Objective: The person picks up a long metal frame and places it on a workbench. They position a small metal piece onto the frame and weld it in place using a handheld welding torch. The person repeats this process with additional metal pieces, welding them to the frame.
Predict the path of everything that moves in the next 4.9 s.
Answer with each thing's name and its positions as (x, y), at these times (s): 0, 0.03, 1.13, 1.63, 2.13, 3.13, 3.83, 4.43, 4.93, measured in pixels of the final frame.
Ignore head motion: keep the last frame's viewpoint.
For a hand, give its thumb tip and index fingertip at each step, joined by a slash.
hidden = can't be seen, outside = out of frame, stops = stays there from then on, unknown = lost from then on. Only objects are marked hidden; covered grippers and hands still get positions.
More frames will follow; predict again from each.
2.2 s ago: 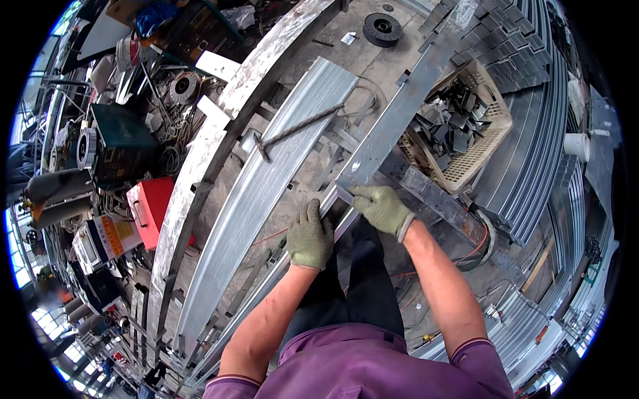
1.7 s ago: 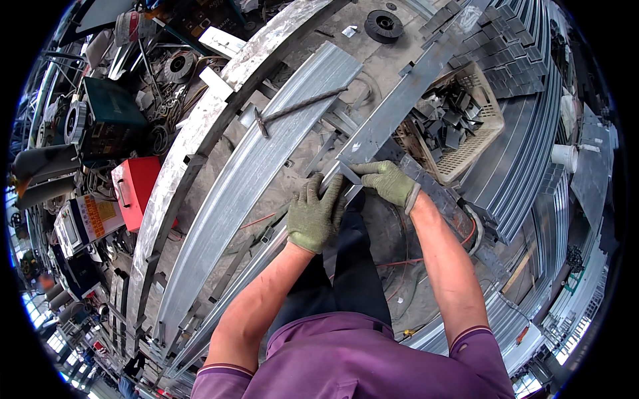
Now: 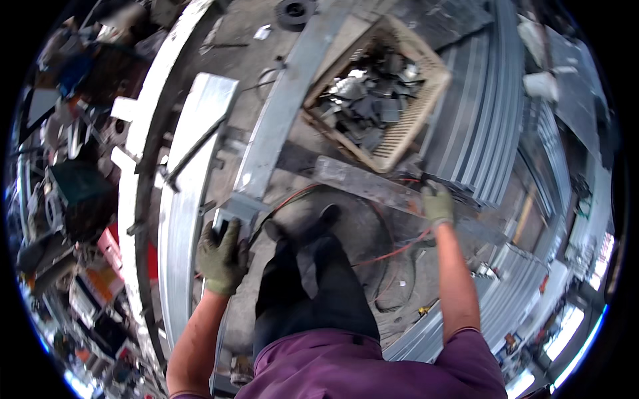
silver handheld welding torch: (427, 180) (427, 180) (477, 167) (496, 382) outside (159, 329) (154, 326) stops
left hand: (244, 244)/(236, 221) (244, 244)/(236, 222) (239, 238)/(231, 216) (254, 231)/(245, 207) (256, 231)/(247, 205) (261, 235)/(251, 212) stops
right hand: (424, 190)/(429, 185) (429, 189)/(434, 184) (468, 228)/(472, 225) (482, 312)/(487, 298) (374, 324)/(396, 308) (278, 284)/(284, 275) (273, 285)/(279, 274) stops

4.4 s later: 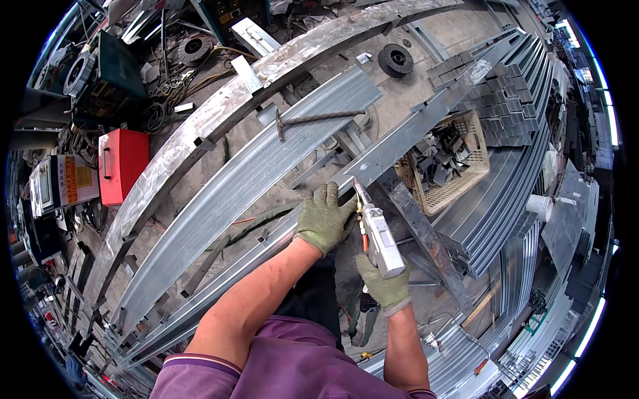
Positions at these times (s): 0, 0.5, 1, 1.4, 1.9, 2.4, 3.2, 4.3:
right hand: (361, 257)/(367, 251) (359, 259)/(365, 254) (359, 260)/(365, 256) (360, 262)/(365, 260) (360, 265)/(367, 262) (363, 267)/(370, 265) (361, 260)/(368, 256) (357, 259)/(362, 256)

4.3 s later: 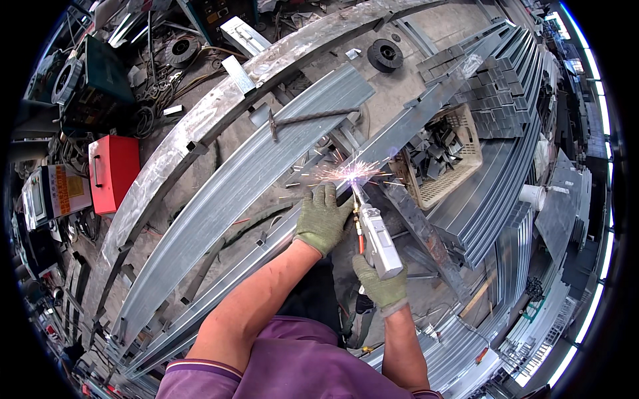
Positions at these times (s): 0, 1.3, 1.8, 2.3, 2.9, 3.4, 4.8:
silver handheld welding torch: (378, 237) (378, 241) (379, 245) (385, 249) (389, 235) (412, 244) (432, 199)
left hand: (350, 218)/(352, 195) (349, 218)/(351, 198) (347, 218)/(350, 198) (348, 217)/(354, 196) (347, 216)/(349, 195) (325, 247)/(318, 228) (315, 241)/(302, 233)
right hand: (358, 258)/(363, 254) (359, 264)/(365, 258) (359, 266)/(365, 263) (366, 272)/(372, 267) (378, 261)/(382, 253) (402, 271)/(404, 261) (444, 221)/(433, 209)

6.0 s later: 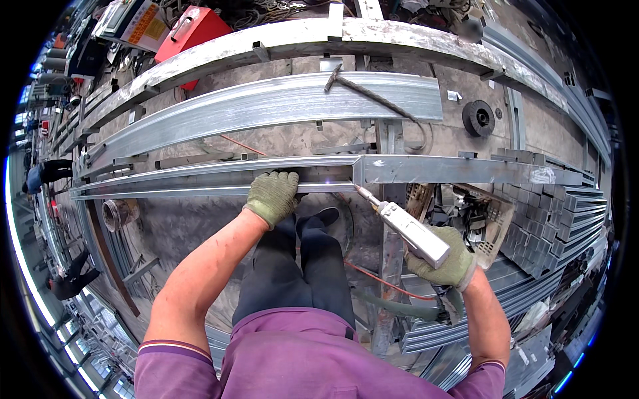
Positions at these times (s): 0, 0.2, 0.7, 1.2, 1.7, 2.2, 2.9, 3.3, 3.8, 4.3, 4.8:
silver handheld welding torch: (411, 231) (412, 230) (412, 231) (413, 234) (415, 236) (417, 239) (419, 251) (405, 238) (380, 263) (169, 197) (106, 168)
left hand: (295, 198)/(290, 183) (295, 199)/(290, 182) (295, 198)/(290, 180) (294, 196)/(289, 181) (294, 197)/(289, 181) (295, 198)/(290, 181) (295, 199)/(291, 182) (304, 184)/(302, 181) (304, 194)/(305, 174) (144, 252)/(146, 252) (192, 297)/(198, 300)
right hand: (411, 261)/(413, 244) (409, 261)/(412, 243) (412, 260)/(416, 243) (412, 264)/(416, 245) (415, 265)/(419, 248) (415, 267)/(420, 250) (411, 277)/(416, 267) (388, 262)/(393, 255) (356, 272)/(364, 262) (181, 222)/(180, 214) (112, 187)/(115, 178)

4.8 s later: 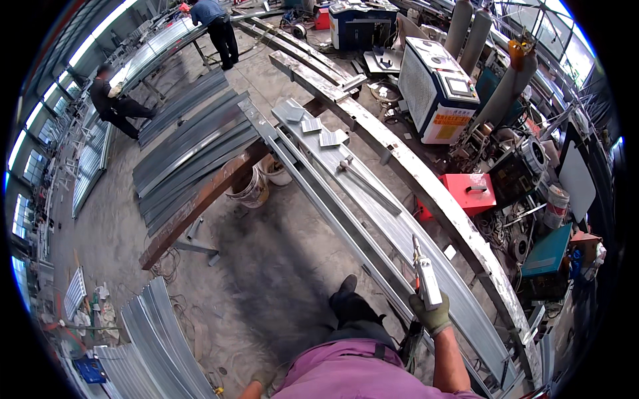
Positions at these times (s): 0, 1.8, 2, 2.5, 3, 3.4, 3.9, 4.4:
silver handheld welding torch: (427, 279) (416, 235) (413, 222) (397, 197) stops
small galvanized metal end piece: (332, 139) (337, 148) (332, 142) (308, 163) (276, 138) (269, 130) (277, 140) (278, 142)
left hand: (276, 372)/(271, 373) (332, 166)/(334, 148) (332, 156)/(332, 147) (306, 164)/(314, 171) (275, 146)/(277, 142) (273, 142)/(270, 138) (281, 151)/(278, 146) (282, 158)/(276, 152)
right hand: (411, 299)/(419, 294) (404, 259)/(422, 264) (402, 248)/(418, 248) (315, 165)/(319, 165) (284, 147)/(288, 146) (302, 176)/(312, 168) (307, 184)/(315, 180) (304, 182)/(313, 178)

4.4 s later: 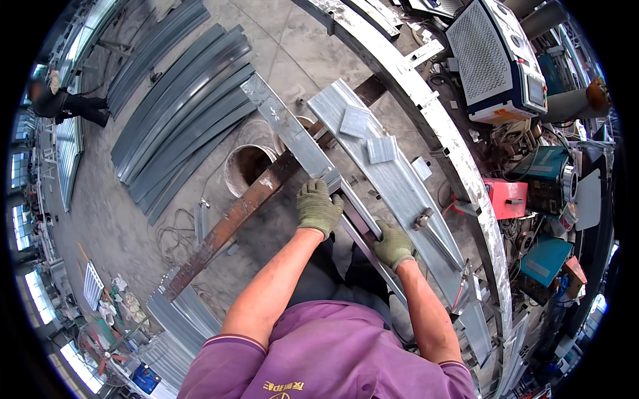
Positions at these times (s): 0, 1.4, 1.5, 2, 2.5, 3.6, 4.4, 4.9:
ball-peen hammer with flat metal handle: (435, 236) (361, 200) (363, 199) (384, 203) (386, 224) (374, 240) stops
left hand: (335, 197)/(324, 183) (338, 192)/(323, 177) (338, 193)/(324, 177) (345, 203)/(321, 176) (343, 200)/(328, 181) (339, 198)/(331, 177) (339, 198)/(337, 174) (344, 201)/(338, 175)
right hand: (369, 238)/(377, 223) (371, 221)/(375, 210) (373, 222)/(377, 210) (387, 226)/(387, 219) (390, 250)/(388, 245) (387, 259)/(393, 246) (380, 262)/(387, 247) (383, 262)/(388, 250)

